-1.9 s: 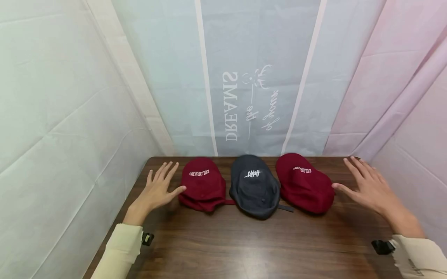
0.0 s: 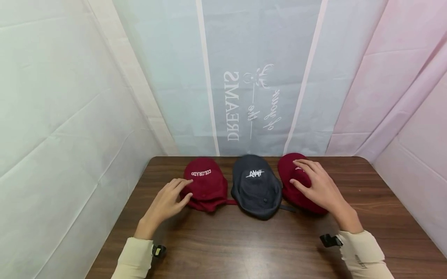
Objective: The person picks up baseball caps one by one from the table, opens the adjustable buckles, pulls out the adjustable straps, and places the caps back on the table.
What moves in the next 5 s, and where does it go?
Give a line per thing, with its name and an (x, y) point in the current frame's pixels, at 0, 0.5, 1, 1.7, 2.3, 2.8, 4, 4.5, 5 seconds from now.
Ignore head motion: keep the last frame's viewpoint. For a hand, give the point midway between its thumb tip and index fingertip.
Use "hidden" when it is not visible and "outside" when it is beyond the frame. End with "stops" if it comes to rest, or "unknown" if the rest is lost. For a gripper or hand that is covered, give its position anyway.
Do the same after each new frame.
left hand: (194, 190) (196, 193) (198, 195) (202, 196) (204, 198) (203, 199) (202, 194) (202, 189) (203, 185)
right hand: (297, 174) (283, 176) (261, 180) (238, 188) (226, 194) (222, 198) (225, 194) (226, 187) (227, 181)

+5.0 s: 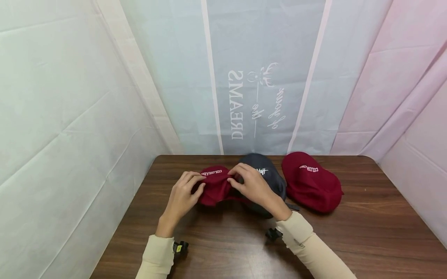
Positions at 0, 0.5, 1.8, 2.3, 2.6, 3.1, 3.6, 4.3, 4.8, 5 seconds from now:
maroon Colorado baseball cap: (214, 184) (217, 183) (226, 174) (227, 168) (227, 171) (227, 185) (237, 192) (250, 198) (256, 201) (258, 203)
left hand: (207, 183) (214, 198) (217, 187) (217, 178) (215, 175) (214, 173) (221, 175) (236, 178) (246, 181) (252, 181)
right hand: (231, 179) (236, 173) (249, 167) (241, 179) (241, 172) (245, 171) (258, 173) (274, 180) (280, 179) (280, 179)

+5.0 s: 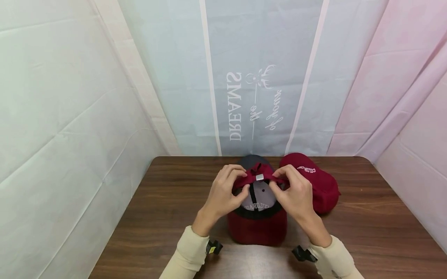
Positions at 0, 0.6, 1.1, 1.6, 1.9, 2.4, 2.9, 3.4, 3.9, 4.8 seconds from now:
maroon Colorado baseball cap: (257, 204) (259, 207) (259, 210) (258, 211) stops
left hand: (250, 182) (267, 181) (265, 180) (260, 177) (260, 178) (256, 175) (257, 180) (255, 181) (255, 183) (251, 183)
right hand: (278, 179) (276, 180) (273, 181) (266, 182) stops

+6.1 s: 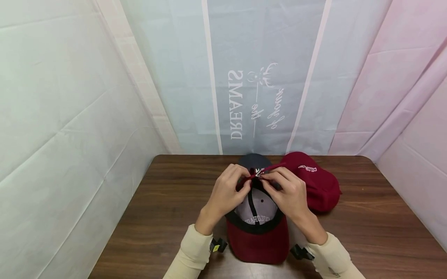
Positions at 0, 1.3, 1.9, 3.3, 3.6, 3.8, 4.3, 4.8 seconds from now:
left hand: (253, 180) (255, 180) (252, 181) (242, 179) (237, 178) (238, 177) (244, 183) (246, 189)
right hand: (266, 179) (266, 179) (269, 178) (276, 175) (282, 172) stops

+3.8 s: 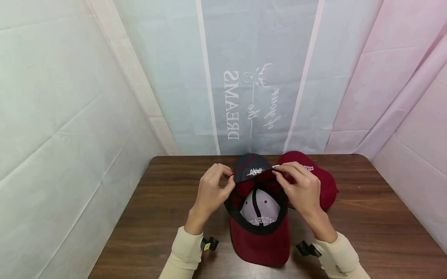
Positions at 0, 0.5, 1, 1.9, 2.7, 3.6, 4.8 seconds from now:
maroon Colorado baseball cap: (259, 218) (260, 218) (262, 219) (262, 220) (250, 217) (232, 203) (219, 184)
left hand: (234, 177) (241, 183) (243, 188) (260, 187) (238, 174) (217, 165) (197, 163)
right hand: (279, 171) (280, 170) (278, 171) (274, 176) (265, 184) (259, 197) (247, 185)

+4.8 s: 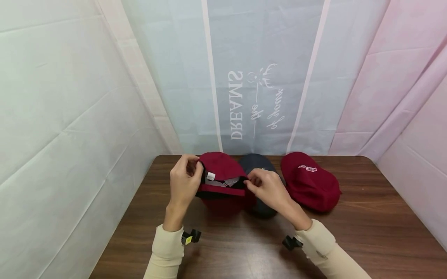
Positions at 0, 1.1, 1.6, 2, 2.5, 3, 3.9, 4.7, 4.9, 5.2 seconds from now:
maroon Colorado baseball cap: (222, 183) (214, 162) (212, 162) (211, 169) (212, 177) stops
left hand: (200, 162) (196, 161) (198, 166) (205, 178) (209, 191) (211, 198) (231, 193) (248, 195) (250, 196) (256, 203)
right hand: (250, 185) (241, 165) (239, 162) (240, 166) (238, 172) (236, 177) (248, 178) (277, 188) (279, 194) (282, 199)

